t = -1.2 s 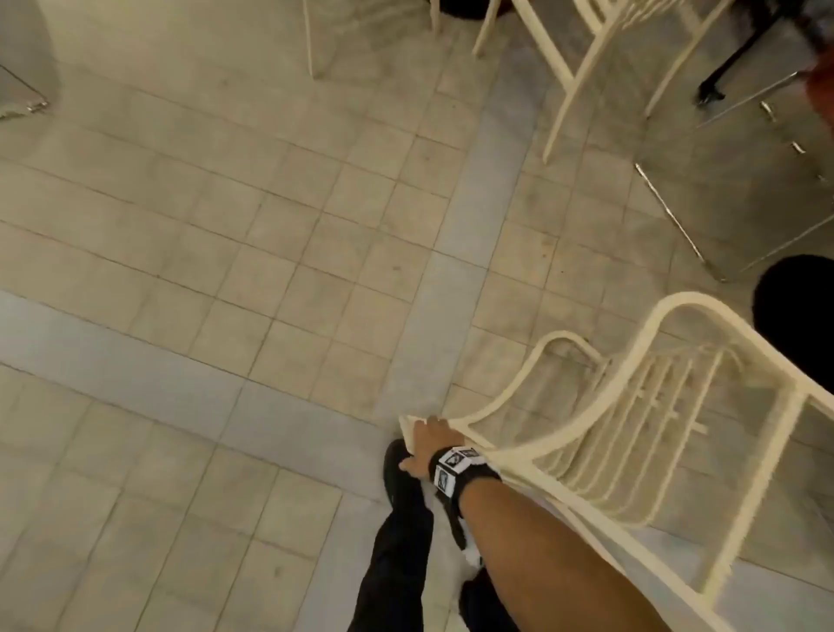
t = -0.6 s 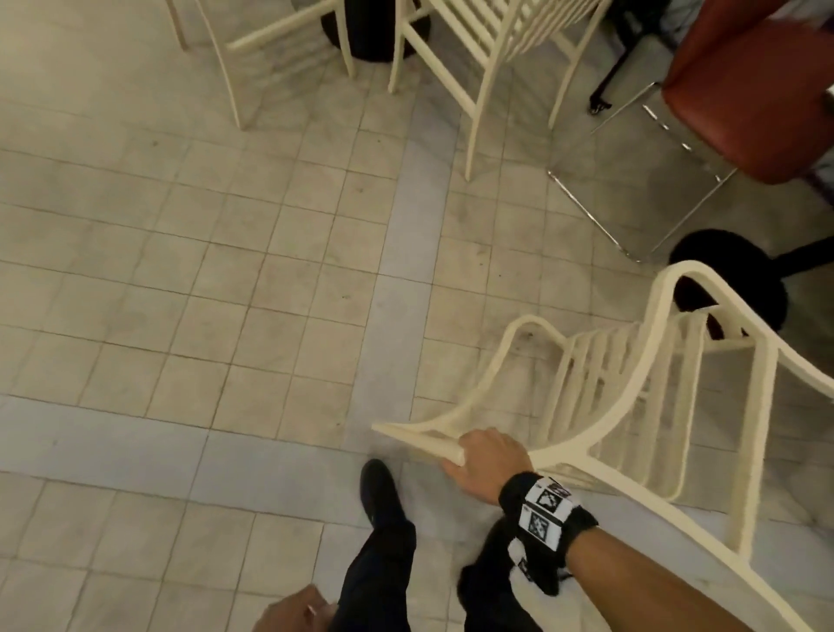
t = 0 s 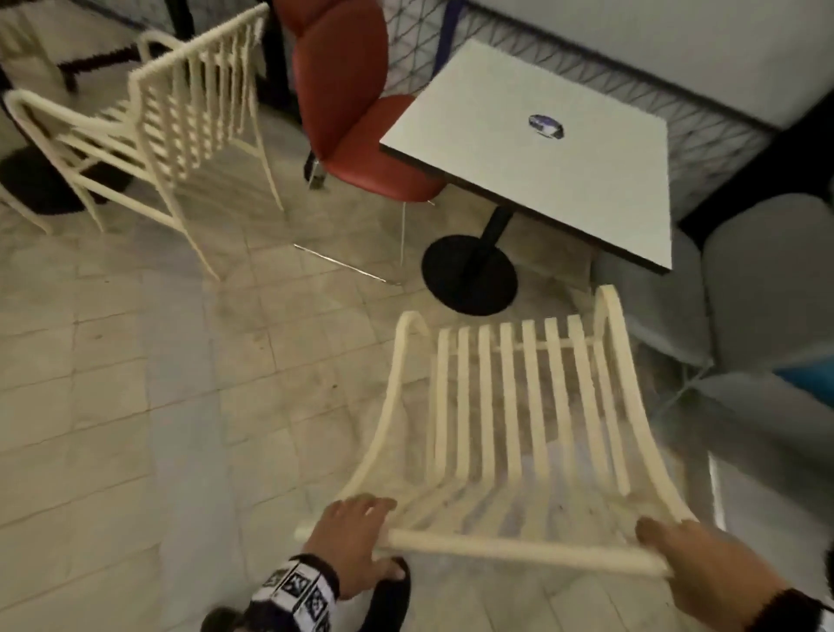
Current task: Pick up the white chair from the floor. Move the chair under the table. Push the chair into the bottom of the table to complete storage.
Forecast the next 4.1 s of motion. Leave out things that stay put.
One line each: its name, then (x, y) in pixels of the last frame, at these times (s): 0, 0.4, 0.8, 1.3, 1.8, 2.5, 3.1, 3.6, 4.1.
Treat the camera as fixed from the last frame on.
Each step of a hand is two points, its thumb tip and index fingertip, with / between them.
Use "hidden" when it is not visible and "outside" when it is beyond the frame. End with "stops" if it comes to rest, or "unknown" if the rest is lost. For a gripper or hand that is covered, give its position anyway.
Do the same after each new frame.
white slatted armchair: (511, 437) (591, 449) (582, 435) (517, 415) (523, 361) (499, 253) (498, 246) (506, 239) (499, 240)
left hand: (405, 570)/(397, 505) (531, 554)/(536, 527) (494, 447)/(504, 444) (394, 435)/(415, 411) (420, 371)/(407, 358) (433, 263)/(422, 253) (431, 266)/(419, 261) (441, 250)/(426, 244) (436, 250)/(421, 243)
right hand: (662, 569)/(631, 545) (801, 603)/(773, 577) (704, 619)/(690, 601) (590, 580)/(574, 546) (613, 469)/(592, 445) (583, 328)/(571, 320) (573, 325)/(570, 321) (585, 307)/(579, 304) (580, 313)/(578, 310)

